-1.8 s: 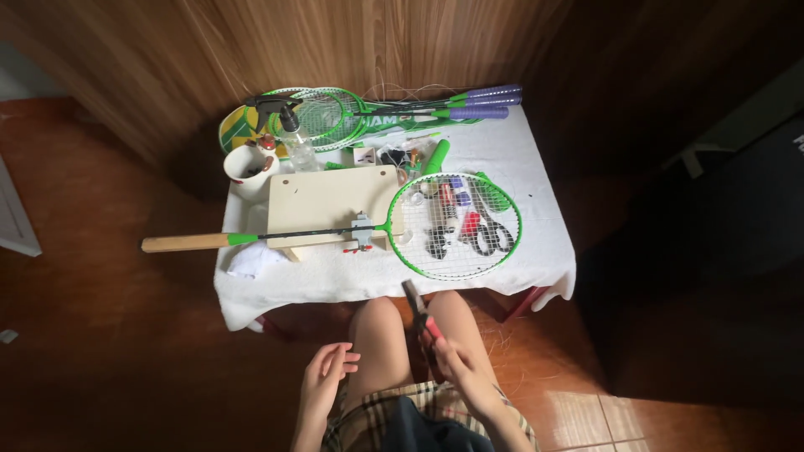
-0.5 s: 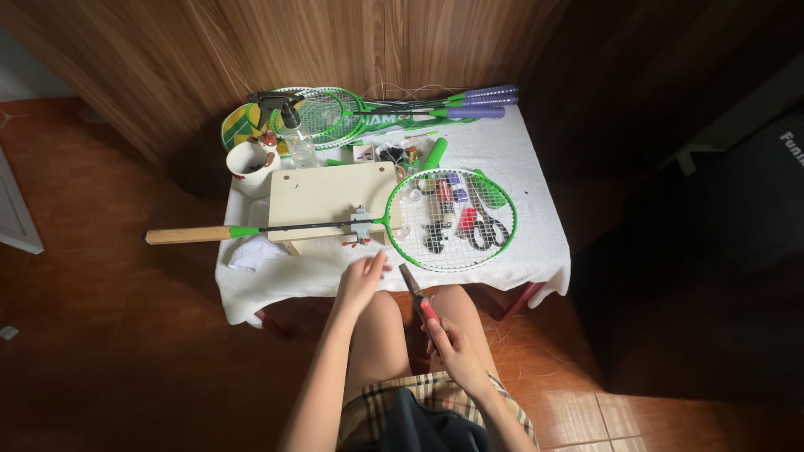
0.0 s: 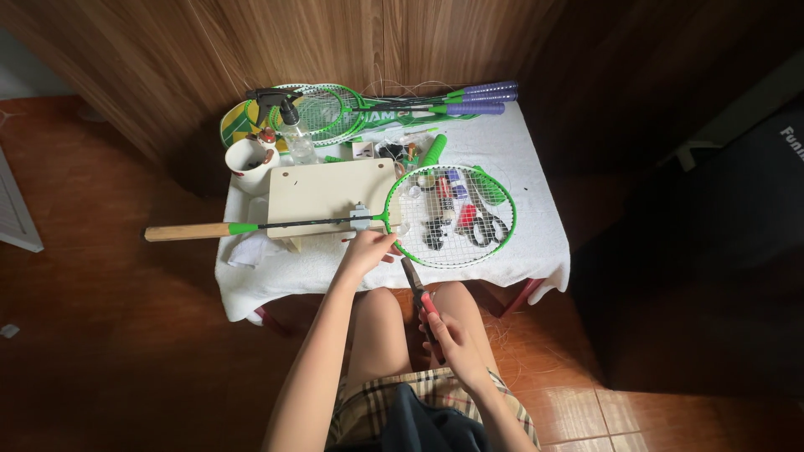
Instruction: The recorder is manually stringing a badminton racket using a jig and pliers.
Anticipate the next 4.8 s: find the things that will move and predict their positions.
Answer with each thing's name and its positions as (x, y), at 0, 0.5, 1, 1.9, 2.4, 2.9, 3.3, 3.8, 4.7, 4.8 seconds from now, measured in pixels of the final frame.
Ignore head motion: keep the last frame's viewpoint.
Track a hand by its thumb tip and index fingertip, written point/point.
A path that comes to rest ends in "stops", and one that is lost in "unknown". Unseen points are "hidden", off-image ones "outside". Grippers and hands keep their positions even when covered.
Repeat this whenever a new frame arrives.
red and black pliers: (421, 294) (420, 296) (429, 291) (437, 284) (439, 282) (442, 280) (443, 280) (437, 288) (438, 281) (440, 281)
right hand: (436, 316)/(420, 318) (429, 319)/(421, 328) (441, 314)/(448, 319) (449, 307)/(457, 307) (451, 304)/(458, 304) (450, 304)/(455, 290) (450, 307)/(453, 290) (441, 315)/(447, 298) (445, 309)/(450, 291) (445, 309)/(451, 291)

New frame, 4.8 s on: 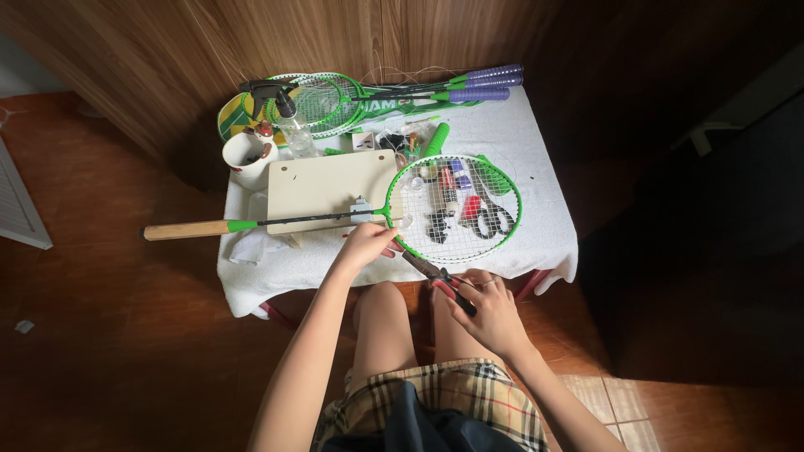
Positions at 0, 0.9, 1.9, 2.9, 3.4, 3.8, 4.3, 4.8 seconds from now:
red and black pliers: (443, 276) (444, 275) (436, 305) (546, 313) (542, 204) stops
white racket string: hidden hidden hidden hidden hidden (432, 320) (421, 274) (424, 328)
left hand: (397, 229)/(401, 240) (397, 228)/(401, 241) (394, 232)/(399, 244) (397, 290)/(410, 295) unknown
right hand: (450, 304)/(456, 286) (450, 303)/(456, 285) (453, 331)/(454, 317) (560, 329)/(554, 324) (535, 216)/(550, 207) (456, 309)/(447, 294) (442, 279)/(428, 292) (492, 402)/(486, 407)

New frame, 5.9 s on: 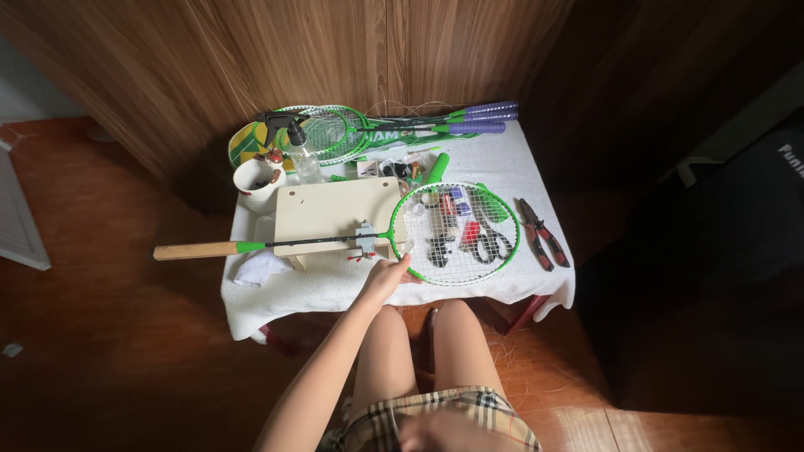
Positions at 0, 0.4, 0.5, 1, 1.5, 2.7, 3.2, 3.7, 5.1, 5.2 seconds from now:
white racket string: (423, 390) (422, 410) (414, 416) hidden hidden (407, 356) (426, 343) (421, 357) (421, 345) (418, 292)
left hand: (410, 255)/(413, 274) (408, 254)/(412, 273) (407, 254)/(409, 275) (408, 255)/(410, 273) (408, 254)/(412, 274) (407, 255)/(417, 270) (407, 252)/(415, 268) (407, 252)/(415, 273) (393, 269)/(405, 289) (406, 262)/(420, 286)
right hand: (403, 424)/(402, 430) (415, 270)/(401, 275) (412, 273)/(403, 280) (419, 407)/(419, 407) (415, 277)/(405, 279) (408, 353)/(408, 360) (435, 290)/(415, 285) (412, 272)/(405, 284) (421, 296)/(420, 296) (416, 294)/(410, 296)

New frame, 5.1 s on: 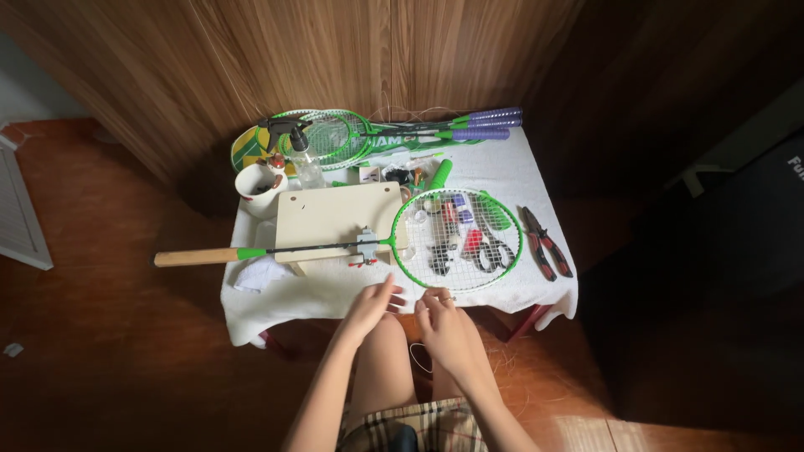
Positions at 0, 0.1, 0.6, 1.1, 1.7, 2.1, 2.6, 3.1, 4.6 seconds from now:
white racket string: (418, 355) (416, 301) (416, 310) (424, 364) (422, 372) (417, 353) (423, 362) (424, 346) (450, 367)
left hand: (392, 277)/(404, 297) (406, 270)/(419, 295) (412, 266)/(422, 295) (419, 316)/(423, 333) (411, 273)/(423, 293) (415, 272)/(425, 296) (411, 277)/(417, 293) (415, 308)/(428, 320) (386, 380)/(397, 383)
right hand: (419, 306)/(419, 305) (414, 304)/(408, 306) (428, 303)/(412, 310) (442, 308)/(437, 301) (416, 308)/(414, 304) (441, 300)/(422, 307) (447, 325)/(438, 322) (456, 248)/(427, 254) (548, 302)/(541, 291)

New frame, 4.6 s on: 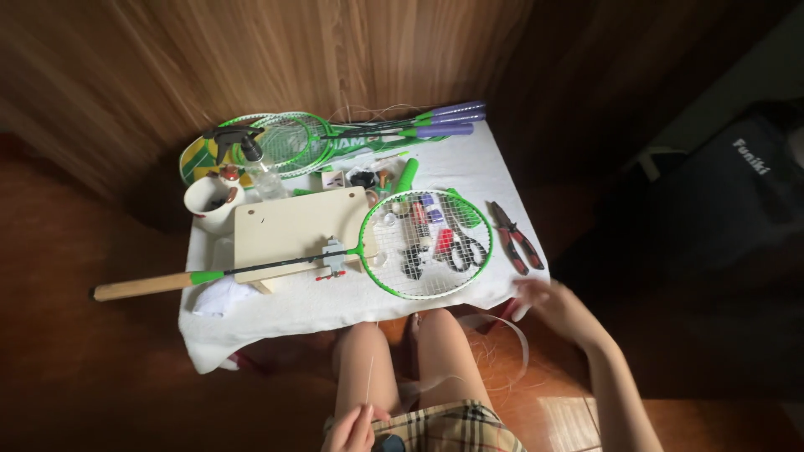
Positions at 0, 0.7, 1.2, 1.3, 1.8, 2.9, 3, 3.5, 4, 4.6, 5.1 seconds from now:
black-handled scissors: (459, 239) (463, 250) (506, 385) (489, 425) (414, 425) (411, 410) (422, 414) (518, 425) (531, 403) (488, 250) (488, 244)
white racket string: (433, 377) (422, 369) (412, 374) (410, 374) (413, 374) (416, 370) (419, 369) (413, 395) (307, 402) (384, 355) (389, 332)
left hand: (368, 399)/(380, 401) (398, 435)/(410, 448) (405, 435)/(417, 449) (405, 434)/(416, 448) (399, 441)/(403, 440) (392, 449)/(395, 441) (359, 445)/(365, 438) (375, 364)/(357, 334) (314, 382)/(305, 378) (338, 352)/(346, 344) (394, 337)/(395, 347)
right hand: (525, 302)/(517, 290) (465, 263)/(476, 247) (511, 398)/(504, 384) (497, 434)/(483, 414) (428, 437)/outside (409, 427)/(409, 420) (421, 430)/(419, 429) (512, 447)/(507, 437) (527, 420)/(526, 412) (494, 261)/(509, 248) (421, 327)/(410, 310)

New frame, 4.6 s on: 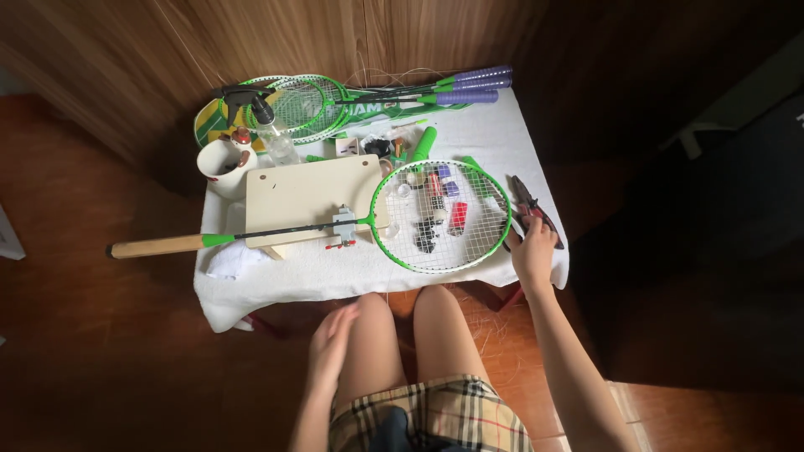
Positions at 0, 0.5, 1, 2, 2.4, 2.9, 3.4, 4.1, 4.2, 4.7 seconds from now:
white racket string: (391, 320) (396, 298) (398, 275) (402, 272) (403, 267) (403, 267) (403, 267) (415, 274) (417, 273) (409, 268)
left hand: (345, 314)/(354, 307) (400, 302)/(401, 313) (380, 251)/(390, 273) (396, 265)/(399, 264) (397, 264)/(398, 265) (395, 264)/(396, 266) (395, 262)/(394, 268) (410, 267)/(410, 262) (411, 266)/(411, 263) (393, 261)/(397, 263)
right hand: (511, 232)/(528, 220) (429, 294)/(418, 276) (409, 270)/(395, 281) (410, 276)/(405, 269) (409, 271)/(404, 269) (409, 268)/(404, 269) (412, 266)/(407, 269) (417, 282)/(428, 281) (417, 279)/(425, 272) (422, 270)/(421, 270)

